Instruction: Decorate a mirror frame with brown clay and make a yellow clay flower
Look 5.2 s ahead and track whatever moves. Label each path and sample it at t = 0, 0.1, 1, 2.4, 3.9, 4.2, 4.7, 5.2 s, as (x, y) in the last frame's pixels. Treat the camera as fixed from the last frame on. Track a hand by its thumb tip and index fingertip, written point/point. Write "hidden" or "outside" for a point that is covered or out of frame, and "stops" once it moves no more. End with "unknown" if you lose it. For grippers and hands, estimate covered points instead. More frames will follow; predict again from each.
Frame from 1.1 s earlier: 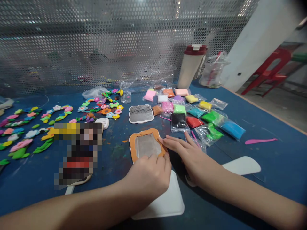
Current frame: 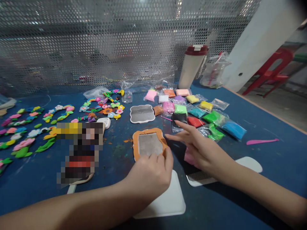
left hand: (164, 163)/(169, 151) (160, 161)/(167, 149) (148, 162)/(151, 149) (143, 166)/(150, 153) (169, 162)/(158, 151) (161, 157)/(160, 155) (157, 155)/(154, 158) (147, 135)/(153, 134)
right hand: (190, 147)/(174, 123) (188, 152)/(170, 125) (192, 161)/(164, 142) (174, 163)/(156, 152) (183, 157)/(158, 149) (182, 159)/(159, 148) (184, 163)/(160, 152) (189, 155)/(166, 147)

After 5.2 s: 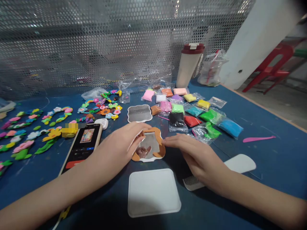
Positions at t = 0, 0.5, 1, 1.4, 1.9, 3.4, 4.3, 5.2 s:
left hand: (141, 136)/(148, 134) (139, 142)/(139, 147) (143, 142)/(146, 145) (155, 151)/(153, 159) (141, 135)/(143, 136) (143, 146)/(142, 151) (133, 163)/(141, 155) (136, 164)/(144, 156)
right hand: (183, 154)/(160, 147) (174, 164)/(149, 155) (178, 149)/(159, 144) (150, 154)/(143, 146) (171, 130)/(165, 131) (162, 152)/(163, 155) (163, 147)/(158, 150) (159, 157)/(152, 158)

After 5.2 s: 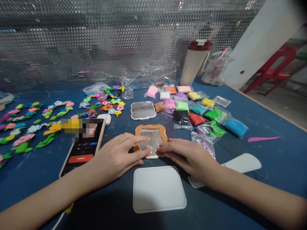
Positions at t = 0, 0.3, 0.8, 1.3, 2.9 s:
left hand: (142, 159)/(151, 152) (142, 162)/(152, 151) (144, 156)/(147, 144) (141, 159)/(149, 154) (84, 163)/(78, 135)
right hand: (167, 153)/(159, 154) (167, 154)/(159, 155) (169, 151)/(161, 150) (156, 150)/(154, 154) (172, 149)/(171, 153)

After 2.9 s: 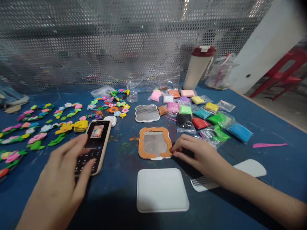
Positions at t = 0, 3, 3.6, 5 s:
left hand: (94, 161)/(91, 135) (111, 138)/(106, 119) (153, 159)/(159, 141) (156, 159)/(157, 142)
right hand: (175, 151)/(174, 155) (177, 147)/(174, 148) (177, 145)/(173, 147) (184, 162)/(163, 152)

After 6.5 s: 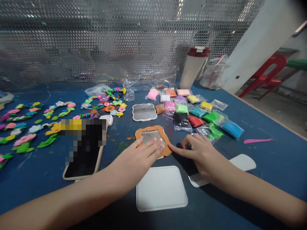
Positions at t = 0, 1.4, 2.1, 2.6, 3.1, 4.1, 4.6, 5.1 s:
left hand: (147, 155)/(163, 150) (150, 157)/(164, 149) (150, 124)/(143, 127) (152, 127)/(140, 127) (148, 124)/(137, 123) (142, 143)/(126, 136) (143, 146)/(129, 139) (144, 146)/(128, 139)
right hand: (191, 152)/(167, 146) (178, 135)/(159, 133) (181, 127)/(167, 120) (188, 133)/(172, 132) (186, 137)/(171, 139) (181, 142)/(167, 144) (182, 148)/(160, 148) (183, 151)/(159, 148)

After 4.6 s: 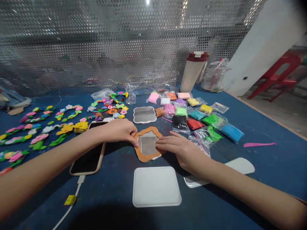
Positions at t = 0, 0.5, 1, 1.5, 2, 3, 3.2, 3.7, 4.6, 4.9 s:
mirror with brown clay frame: (149, 144) (149, 143) (149, 143) (150, 143) (150, 140) (155, 142) (156, 142) (153, 144) (154, 144) (155, 142)
bag of black clay: (180, 122) (180, 122) (180, 122) (180, 122) (180, 122) (180, 122) (180, 122) (183, 121) (172, 120) (172, 120)
clear bag with flat light pink clay: (200, 144) (200, 144) (200, 144) (200, 144) (200, 144) (200, 144) (200, 144) (200, 144) (200, 144) (200, 152)
left hand: (140, 146)/(128, 139) (141, 146)/(127, 139) (143, 143)/(129, 139) (139, 147)/(140, 142) (142, 145)/(140, 139) (159, 157)/(151, 125) (158, 158)/(150, 125) (156, 160)/(152, 125) (149, 167)/(154, 129) (156, 160)/(157, 129)
right hand: (176, 149)/(155, 148) (178, 152)/(155, 148) (175, 148)/(155, 145) (176, 140)/(161, 137) (179, 147)/(157, 138) (169, 140)/(155, 131) (172, 138)/(156, 128) (182, 123)/(180, 109) (193, 116)/(189, 113) (201, 153)/(185, 134)

